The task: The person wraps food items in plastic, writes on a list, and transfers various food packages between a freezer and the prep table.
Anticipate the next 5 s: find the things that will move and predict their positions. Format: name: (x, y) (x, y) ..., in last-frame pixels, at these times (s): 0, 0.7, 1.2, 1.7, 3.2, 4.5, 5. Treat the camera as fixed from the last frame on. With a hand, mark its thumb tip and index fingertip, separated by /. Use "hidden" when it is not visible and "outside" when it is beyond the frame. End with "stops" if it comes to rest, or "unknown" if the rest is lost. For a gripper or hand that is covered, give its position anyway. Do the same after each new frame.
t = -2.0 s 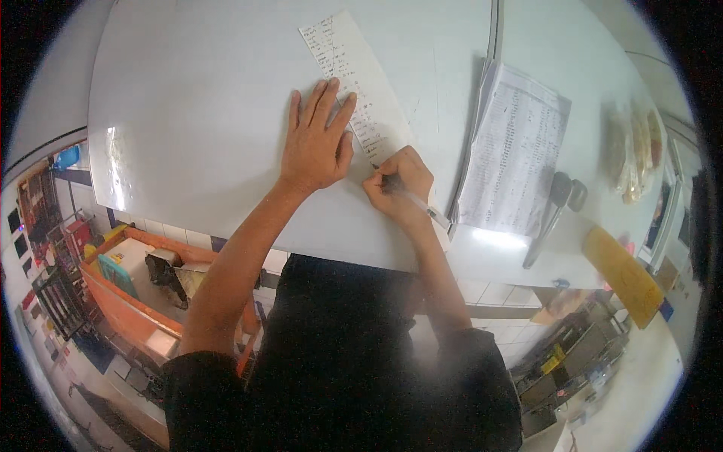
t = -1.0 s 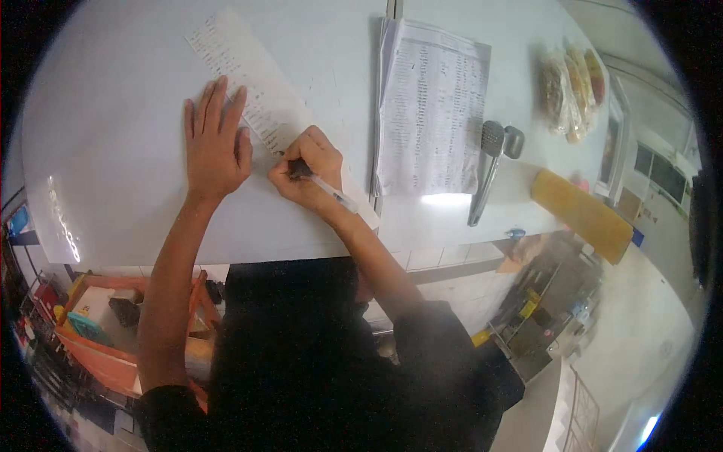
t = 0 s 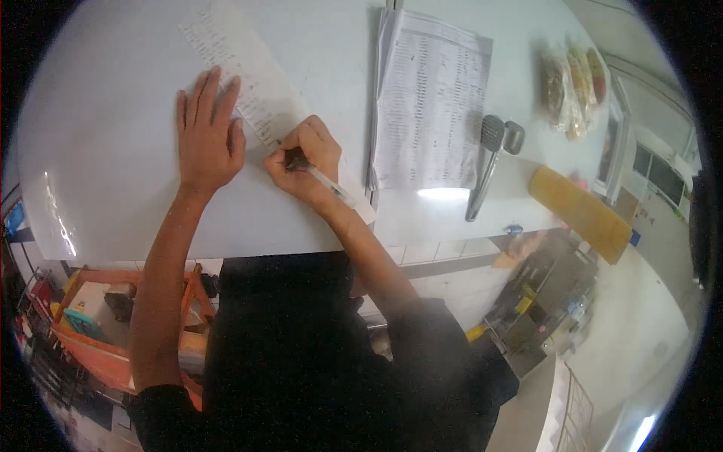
right hand: (277, 147)/(288, 147) (279, 157)/(289, 158) (282, 154)/(292, 155) (284, 152)/(294, 154) (283, 161)/(292, 160) (287, 155)/(297, 157) (287, 155)/(298, 156)

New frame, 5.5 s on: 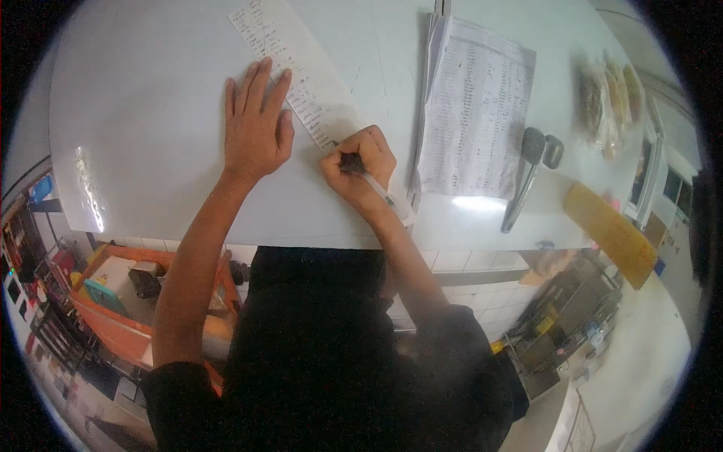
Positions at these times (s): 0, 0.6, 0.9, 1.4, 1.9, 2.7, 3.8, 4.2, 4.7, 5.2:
clear pen with black grip: (372, 181) (373, 178) (375, 161) (376, 163) (379, 167) (376, 176) (380, 171) stops
right hand: (336, 148)/(346, 152) (339, 147)/(349, 148) (337, 136)/(347, 136) (339, 138)/(349, 138) stops

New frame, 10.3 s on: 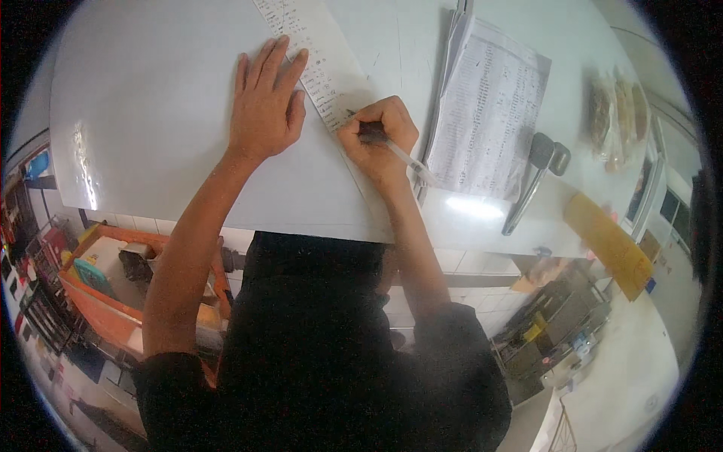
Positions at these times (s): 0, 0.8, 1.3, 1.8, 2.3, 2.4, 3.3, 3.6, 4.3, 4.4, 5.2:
clear plastic food container with blue label: hidden hidden hidden hidden hidden hidden hidden hidden (634, 215) (634, 215) (612, 185)
left hand: (297, 92)/(306, 52) (299, 92)/(307, 51) (298, 91)/(307, 51) (298, 91)/(306, 52) (299, 92)/(307, 53) (301, 90)/(308, 50) (304, 109)/(290, 72) (472, 232)/(495, 217) (579, 272)/(586, 270) (586, 273)/(591, 270) (603, 249)/(604, 242)
right hand: (356, 119)/(367, 119) (356, 120)/(368, 120) (356, 119)/(368, 121) (357, 119)/(369, 121) (357, 120)/(368, 123) (362, 118)/(372, 122) (425, 222)/(440, 208) (496, 272)/(501, 264) (593, 276)/(595, 273) (603, 264)/(604, 262) (615, 179)/(617, 172)

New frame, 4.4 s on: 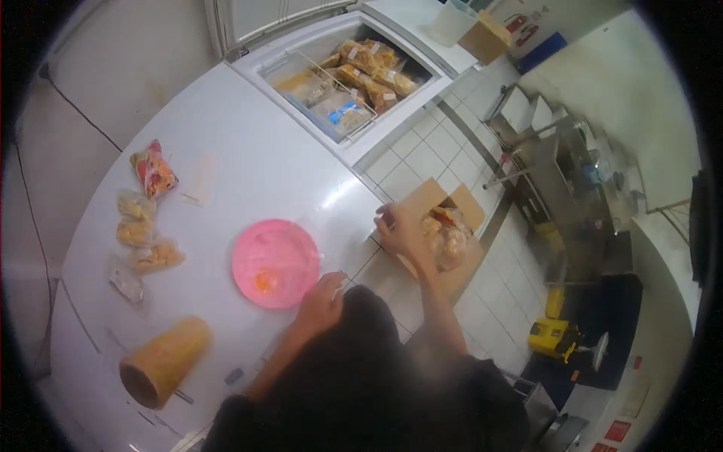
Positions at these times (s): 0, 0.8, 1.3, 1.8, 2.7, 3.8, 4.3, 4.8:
clear plastic food container with blue label: (342, 112) (336, 124) (340, 90) outside hidden (259, 169) (277, 148) (277, 148)
left hand: (339, 293)/(343, 277) (365, 205)/(359, 198) (365, 136)/(350, 122) outside unknown
right hand: (376, 221)/(380, 214) (336, 114)/(334, 103) (348, 75)/(350, 78) outside unknown

